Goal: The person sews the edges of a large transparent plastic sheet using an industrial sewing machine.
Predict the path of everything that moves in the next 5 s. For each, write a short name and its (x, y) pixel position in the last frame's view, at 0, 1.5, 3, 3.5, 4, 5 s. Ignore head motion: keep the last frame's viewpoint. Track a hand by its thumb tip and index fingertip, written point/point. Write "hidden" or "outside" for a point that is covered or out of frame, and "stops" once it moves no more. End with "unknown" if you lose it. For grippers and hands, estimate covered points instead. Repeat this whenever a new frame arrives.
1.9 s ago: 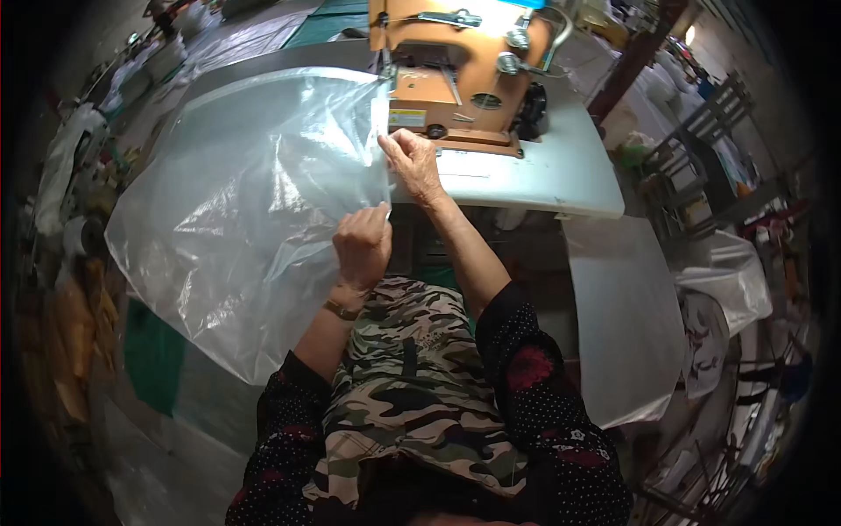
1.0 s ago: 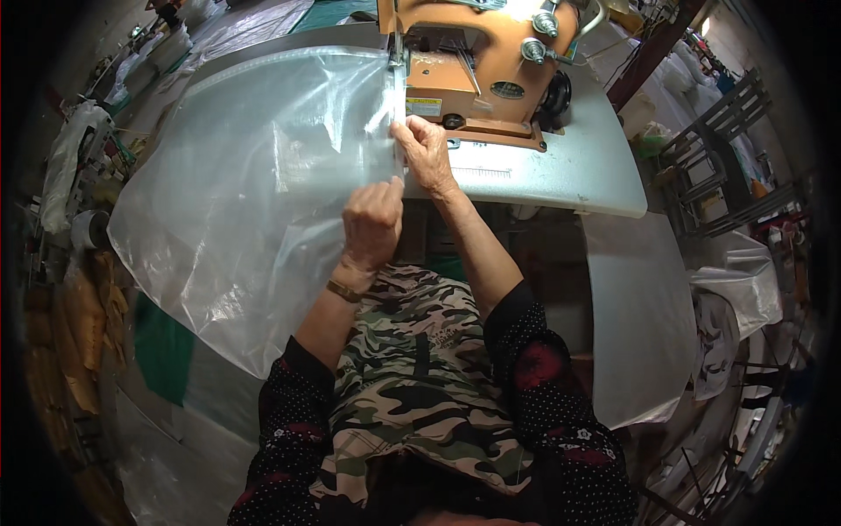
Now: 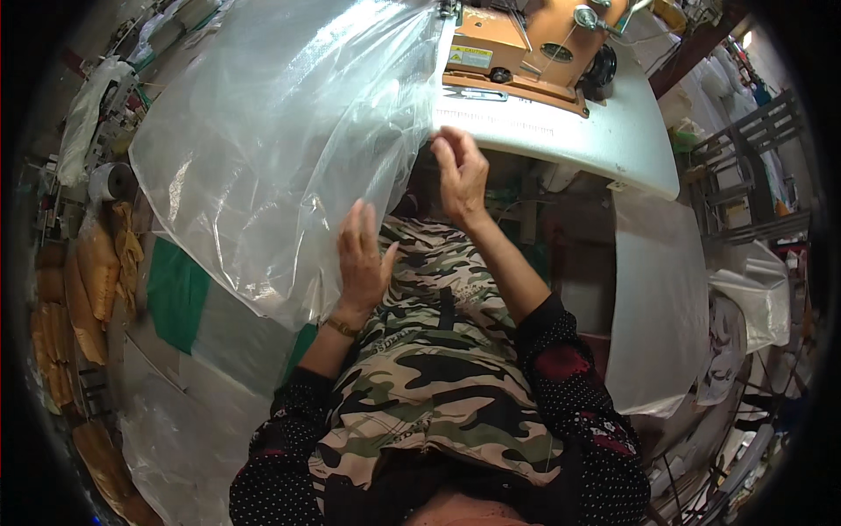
large transparent plastic sheet: (289, 138) (285, 145) (278, 180) (287, 157) (285, 172) (264, 160)
left hand: (393, 248)/(374, 207) (272, 190)/(261, 177) (380, 241)/(381, 234) (381, 248)/(373, 253) (370, 250)/(366, 253) (372, 269)/(377, 253)
right hand: (439, 142)/(439, 133) (357, 224)/(360, 236) (374, 296)/(382, 289) (372, 307)/(377, 297) (386, 276)/(393, 267) (336, 225)/(334, 217)

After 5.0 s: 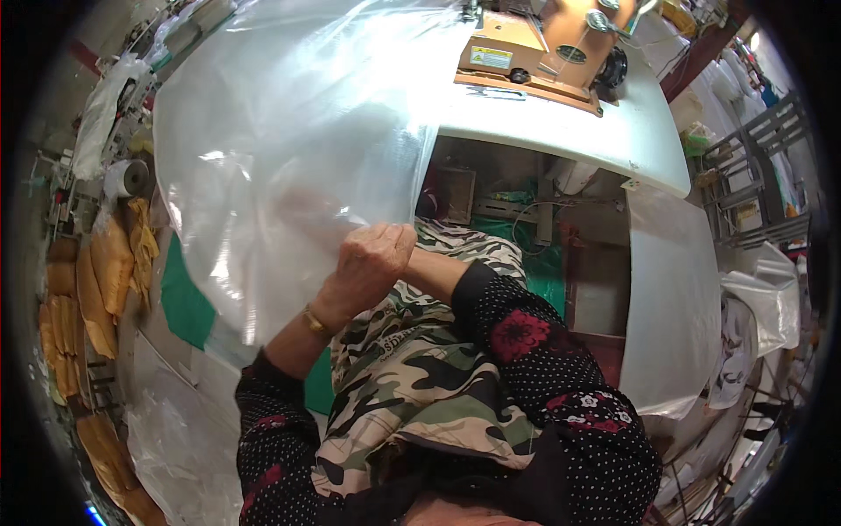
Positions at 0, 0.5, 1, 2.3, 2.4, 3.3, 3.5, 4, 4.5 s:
large transparent plastic sheet: (296, 145) (318, 172) (317, 173) (310, 138) (308, 120) (319, 106) (321, 110) (330, 110) (333, 111)
left hand: (399, 254)/(405, 238) (417, 234)/(417, 230) (412, 244)/(410, 214) (389, 230)/(397, 204) (387, 237)/(397, 203) (405, 219)/(411, 202) (408, 218)/(412, 205) (425, 219)/(431, 207) (429, 219)/(434, 205)
right hand: (362, 214)/(359, 206) (423, 194)/(416, 195) (404, 205)/(393, 208) (422, 170)/(419, 163) (425, 173)/(427, 167) (432, 97)/(444, 95) (442, 73)/(451, 62) (446, 72)/(454, 84) (446, 81)/(451, 90)

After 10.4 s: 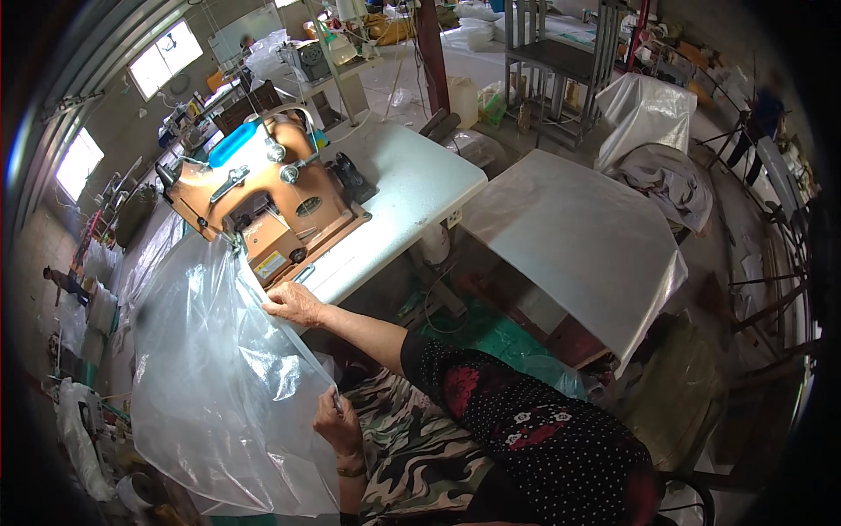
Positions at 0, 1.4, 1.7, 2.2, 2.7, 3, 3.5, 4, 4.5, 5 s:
large transparent plastic sheet: (223, 380) (223, 379) (225, 377) (227, 388) (228, 387) (220, 383) (203, 386) (201, 376) stops
left hand: (341, 399)/(334, 388) (342, 397)/(335, 387) (341, 396)/(336, 387) (345, 396)/(339, 386) (350, 391)/(341, 378) (322, 368)/(314, 355) (272, 312)/(266, 300) (265, 311)/(258, 299) stops

